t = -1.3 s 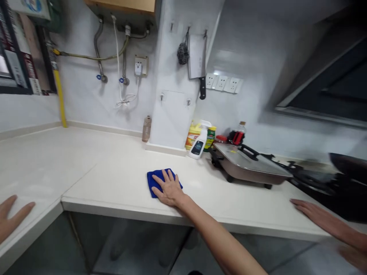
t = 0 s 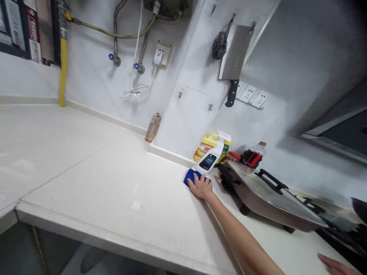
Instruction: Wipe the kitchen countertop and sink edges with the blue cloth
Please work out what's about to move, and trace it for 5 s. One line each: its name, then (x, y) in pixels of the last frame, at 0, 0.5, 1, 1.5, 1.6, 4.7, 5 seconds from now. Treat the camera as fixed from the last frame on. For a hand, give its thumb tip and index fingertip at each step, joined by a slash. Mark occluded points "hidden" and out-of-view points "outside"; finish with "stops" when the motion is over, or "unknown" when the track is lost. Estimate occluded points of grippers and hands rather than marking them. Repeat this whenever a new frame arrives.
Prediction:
blue cloth: (195, 179) (145, 158) (137, 174) (177, 237) (195, 251) (163, 174) (132, 173)
right hand: (189, 179)/(195, 174) (134, 159)/(143, 152) (126, 181)/(132, 166) (173, 254)/(169, 223) (193, 270)/(185, 239) (163, 171)/(167, 167) (131, 171)/(135, 164)

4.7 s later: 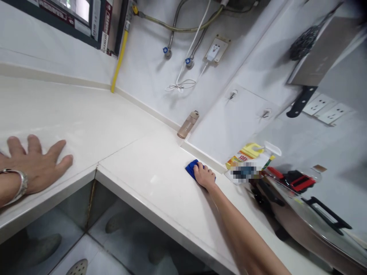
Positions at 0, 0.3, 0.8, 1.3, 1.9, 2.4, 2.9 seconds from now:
blue cloth: (195, 170) (169, 161) (186, 195) (182, 194) (217, 190) (202, 164) (194, 167)
right hand: (196, 166)/(199, 164) (169, 159)/(172, 153) (190, 188)/(185, 177) (186, 198)/(185, 180) (213, 201)/(207, 187) (196, 166)/(195, 160) (198, 164)/(197, 158)

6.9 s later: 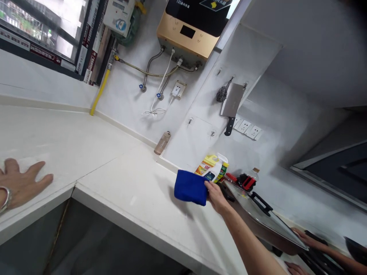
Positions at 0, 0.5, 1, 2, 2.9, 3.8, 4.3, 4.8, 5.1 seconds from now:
blue cloth: (191, 187) (182, 204) (217, 242) (218, 237) (230, 245) (194, 190) (158, 168) (166, 180) (187, 210)
right hand: (205, 183)/(201, 184) (180, 209)/(176, 198) (215, 253)/(206, 232) (218, 248)/(205, 225) (224, 249)/(218, 232) (187, 188)/(191, 186) (152, 168)/(156, 167) (162, 182)/(163, 175) (183, 217)/(180, 202)

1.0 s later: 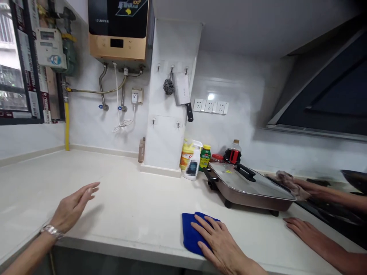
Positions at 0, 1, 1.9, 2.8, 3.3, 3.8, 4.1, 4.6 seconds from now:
blue cloth: (200, 231) (203, 225) (220, 228) (181, 186) (141, 178) (148, 187) (170, 210) (214, 249)
right hand: (198, 244)/(190, 225) (199, 237)/(189, 218) (211, 236)/(206, 219) (174, 187)/(179, 183) (135, 181)/(141, 177) (143, 192)/(146, 184) (165, 219)/(164, 205) (214, 267)/(202, 240)

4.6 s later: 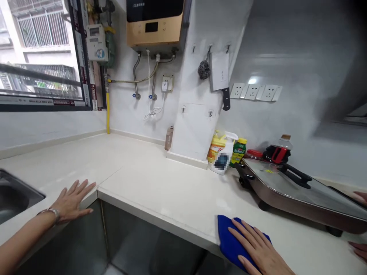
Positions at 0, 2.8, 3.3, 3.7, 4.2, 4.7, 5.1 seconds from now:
blue cloth: (241, 241) (195, 174) (143, 173) (140, 179) (141, 178) (138, 169) (148, 161)
right hand: (238, 256)/(228, 230) (188, 173)/(194, 171) (136, 175)/(140, 168) (155, 188)/(152, 182) (169, 203)/(162, 199) (171, 202)/(163, 197) (172, 204)/(162, 195)

